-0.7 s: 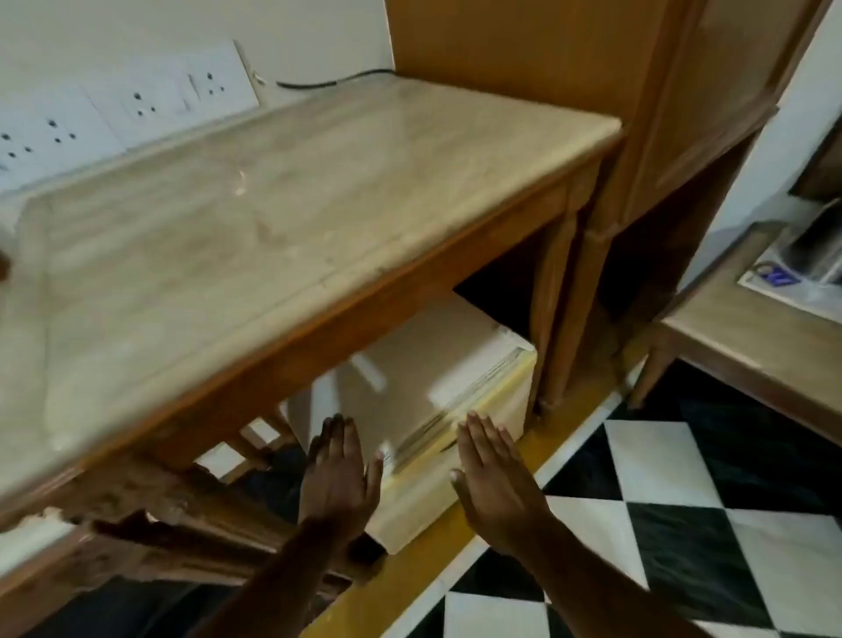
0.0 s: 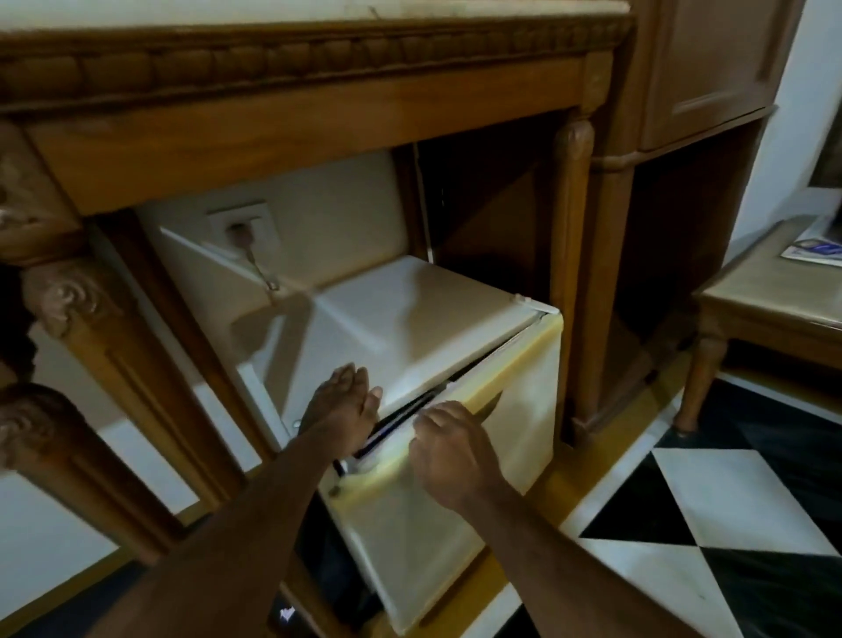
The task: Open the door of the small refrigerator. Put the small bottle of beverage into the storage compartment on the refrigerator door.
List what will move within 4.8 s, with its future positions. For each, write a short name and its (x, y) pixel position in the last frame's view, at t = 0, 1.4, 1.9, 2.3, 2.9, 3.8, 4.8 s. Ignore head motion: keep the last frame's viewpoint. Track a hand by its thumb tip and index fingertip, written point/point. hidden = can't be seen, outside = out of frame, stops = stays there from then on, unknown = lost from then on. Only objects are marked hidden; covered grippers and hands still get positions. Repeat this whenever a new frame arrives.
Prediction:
white mini refrigerator door: (454, 467) (730, 451) stops
small clear bottle with pink cap: hidden (628, 497) (610, 478) (583, 451) (591, 458) stops
small clear bottle with pink cap: hidden (401, 419) (401, 419) (401, 419) (401, 419) (511, 468) (618, 473)
left hand: (376, 388)/(360, 366) (412, 367)/(391, 363) (418, 352)/(391, 355) (416, 363)/(392, 372) (422, 361)/(394, 356) (416, 361)/(396, 367) (401, 354)/(390, 360)
right hand: (417, 447)/(422, 451) (683, 517)/(679, 507) (633, 479)/(652, 493) (561, 407)/(580, 415) (453, 440)/(466, 421) (529, 449)/(517, 432) (555, 424)/(549, 412)

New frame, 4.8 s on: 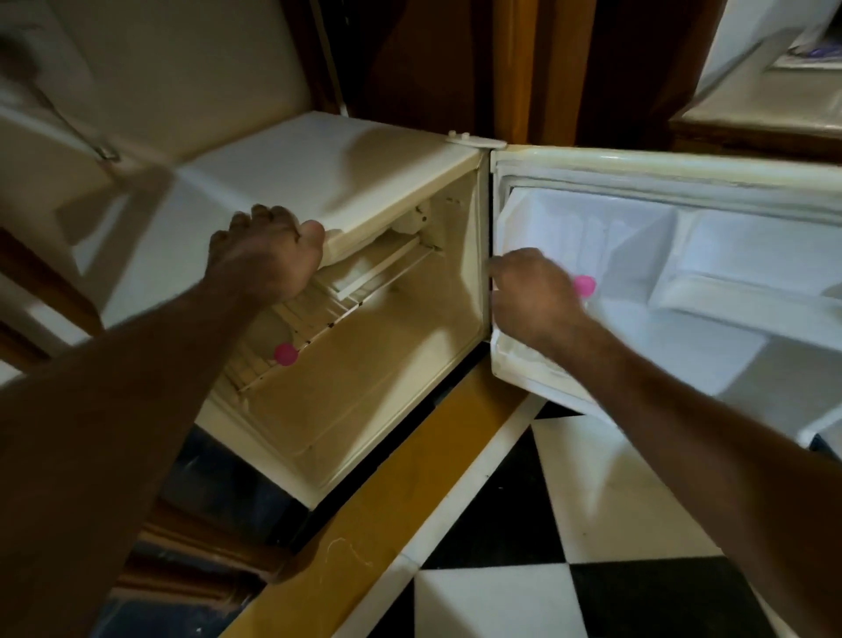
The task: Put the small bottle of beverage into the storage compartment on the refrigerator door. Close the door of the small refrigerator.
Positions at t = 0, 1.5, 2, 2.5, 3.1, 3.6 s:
white mini refrigerator door: (671, 289) (671, 289) (671, 289) (671, 289) (794, 303) (733, 336)
small clear bottle with pink cap: (266, 333) (647, 356) (646, 353) (645, 350) (769, 378) (769, 378)
left hand: (279, 211)/(275, 230) (305, 240)/(279, 232) (303, 219)/(293, 247) (308, 235)/(283, 234) (305, 230)/(279, 239) (296, 223)/(275, 240)
right hand: (508, 293)/(499, 280) (649, 296)/(618, 301) unknown

